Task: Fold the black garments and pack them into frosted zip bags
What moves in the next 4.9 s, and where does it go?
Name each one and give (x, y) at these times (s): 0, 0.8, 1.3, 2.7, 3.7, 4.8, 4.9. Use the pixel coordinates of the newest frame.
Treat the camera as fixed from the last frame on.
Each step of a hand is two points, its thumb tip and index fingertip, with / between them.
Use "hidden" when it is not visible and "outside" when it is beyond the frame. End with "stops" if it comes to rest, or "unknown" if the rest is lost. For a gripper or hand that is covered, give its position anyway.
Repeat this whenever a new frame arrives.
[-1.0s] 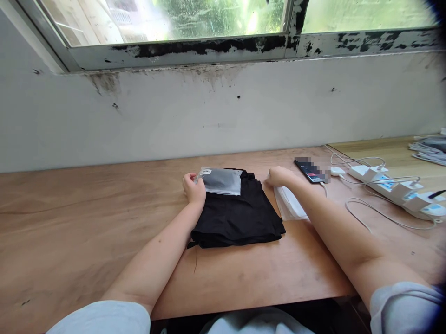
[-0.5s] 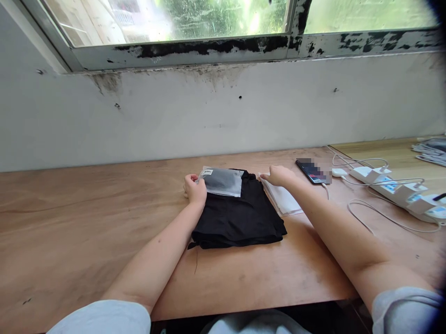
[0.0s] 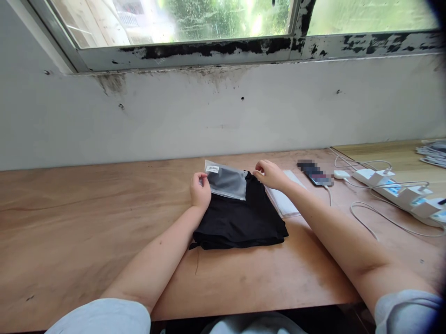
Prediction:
frosted zip bag: (226, 181) (226, 176) (230, 179) (292, 169) hidden hidden hidden
black garment: hidden hidden hidden (239, 206) (240, 207) (239, 173) (240, 170)
left hand: (205, 179)/(206, 177) (220, 183)/(205, 169) (211, 184)/(217, 175) (212, 181)/(213, 183) (236, 188)/(237, 186) (228, 171)/(222, 155) (238, 181)/(225, 156)
right hand: (255, 171)/(256, 171) (248, 178)/(240, 172) (250, 170)/(243, 164) (300, 152)/(299, 152) (259, 174)/(258, 164) (252, 160)/(242, 159) (252, 159)/(242, 159)

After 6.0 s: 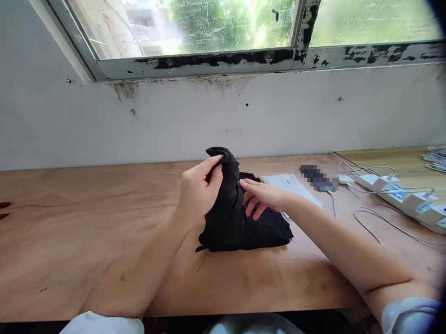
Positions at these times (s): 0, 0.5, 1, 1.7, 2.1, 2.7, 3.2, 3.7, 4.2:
stack of frosted zip bags: (293, 189) (293, 189) (293, 189) (293, 189) (293, 189) (290, 201) (289, 201) (290, 192) (239, 188)
black garment: (224, 198) (217, 198) (220, 182) (232, 189) (245, 206) (244, 207) (244, 207) (244, 207) hidden
left hand: (224, 168)/(227, 161) (215, 159)/(217, 158) (207, 154)/(209, 150) (181, 154)/(183, 151) (205, 165)/(206, 165) (243, 206)/(234, 188) unknown
right hand: (241, 180)/(234, 190) (242, 218)/(224, 196) (254, 182)/(248, 159) (286, 159)/(287, 146) (264, 169)/(263, 162) (271, 194)/(273, 191) (274, 194)/(273, 191) (279, 184)/(279, 181) (236, 205)/(232, 195)

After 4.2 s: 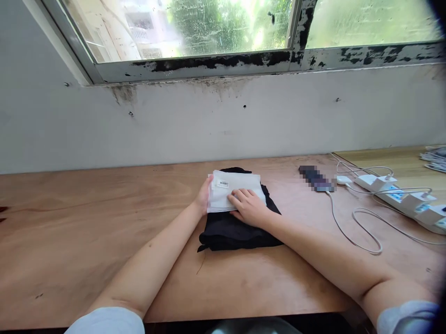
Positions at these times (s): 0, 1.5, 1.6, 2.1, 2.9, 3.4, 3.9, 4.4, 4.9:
stack of frosted zip bags: (236, 190) (202, 175) (203, 175) (219, 186) (226, 189) (227, 190) (228, 188) (222, 204) (228, 195)
stack of black garments: (238, 228) (239, 218) (241, 216) (276, 207) (284, 202) stops
left hand: (216, 178)/(226, 182) (185, 175)/(186, 177) (186, 174)/(186, 177) (204, 183)/(201, 182) (214, 189)/(210, 186) (214, 188)/(207, 191) (212, 189)/(206, 192) (210, 205)/(204, 204) (213, 198)/(207, 184)
right hand: (233, 207)/(229, 197) (234, 206)/(232, 194) (236, 206)/(237, 194) (271, 203)/(273, 193) (250, 187)/(251, 183) (250, 187)/(251, 182) stops

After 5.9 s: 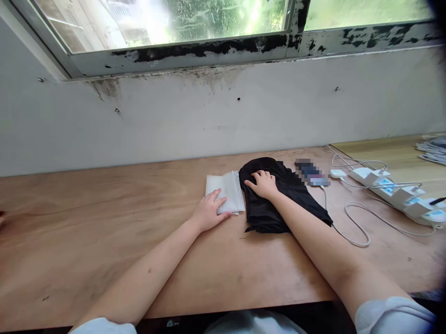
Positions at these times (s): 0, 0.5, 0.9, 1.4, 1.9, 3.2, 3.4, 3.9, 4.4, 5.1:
left hand: (230, 213)/(226, 199) (217, 197)/(213, 189) (220, 198)/(213, 188) (223, 210)/(215, 193) (212, 196)/(212, 193) (222, 209)/(216, 189) (227, 219)/(221, 197) (227, 217)/(227, 199) (228, 217)/(227, 198) (227, 218)/(221, 199)
right hand: (247, 180)/(252, 175) (238, 192)/(238, 185) (237, 195)/(236, 189) (241, 193)/(238, 190) (240, 189)/(238, 192) (240, 191)/(237, 188) (242, 193)/(237, 189) (241, 193)/(234, 189) (237, 198)/(234, 188) (238, 197)/(236, 184)

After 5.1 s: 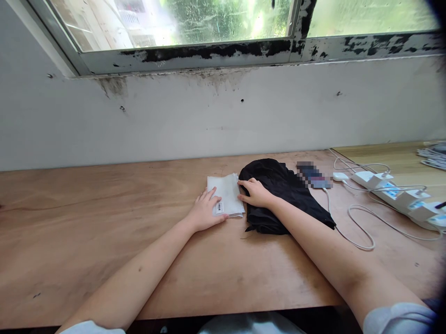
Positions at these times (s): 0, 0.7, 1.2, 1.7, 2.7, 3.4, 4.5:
stack of frosted zip bags: (226, 195) (226, 195) (227, 195) (226, 195) (225, 197) (208, 197) (208, 197)
black garment: hidden hidden hidden hidden hidden (275, 194) (253, 209)
left hand: (228, 217)/(222, 199) (224, 218)/(223, 200) (228, 217)/(220, 195) (228, 217)/(220, 198) (229, 211)/(224, 195) (234, 219)/(234, 199) (228, 220)/(233, 205)
right hand: (239, 197)/(237, 183) (239, 197)/(237, 185) (241, 194)/(238, 191) (242, 193)/(240, 194) (242, 192)/(241, 191) (248, 181)/(248, 185) (266, 186)/(249, 170)

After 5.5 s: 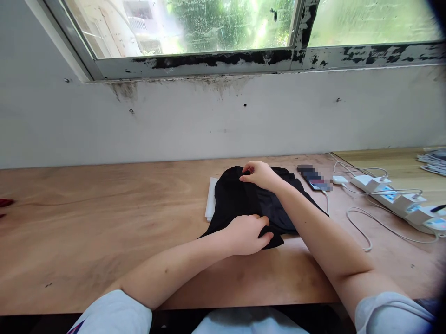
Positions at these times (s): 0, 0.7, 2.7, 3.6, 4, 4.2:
black garment: (238, 204) (230, 212) (241, 207) (241, 204) (235, 203) (241, 211)
left hand: (274, 234)/(270, 228) (228, 218)/(220, 220) (229, 194)/(231, 190) (231, 203)/(233, 204) (231, 198)/(231, 197) (233, 199)/(230, 201)

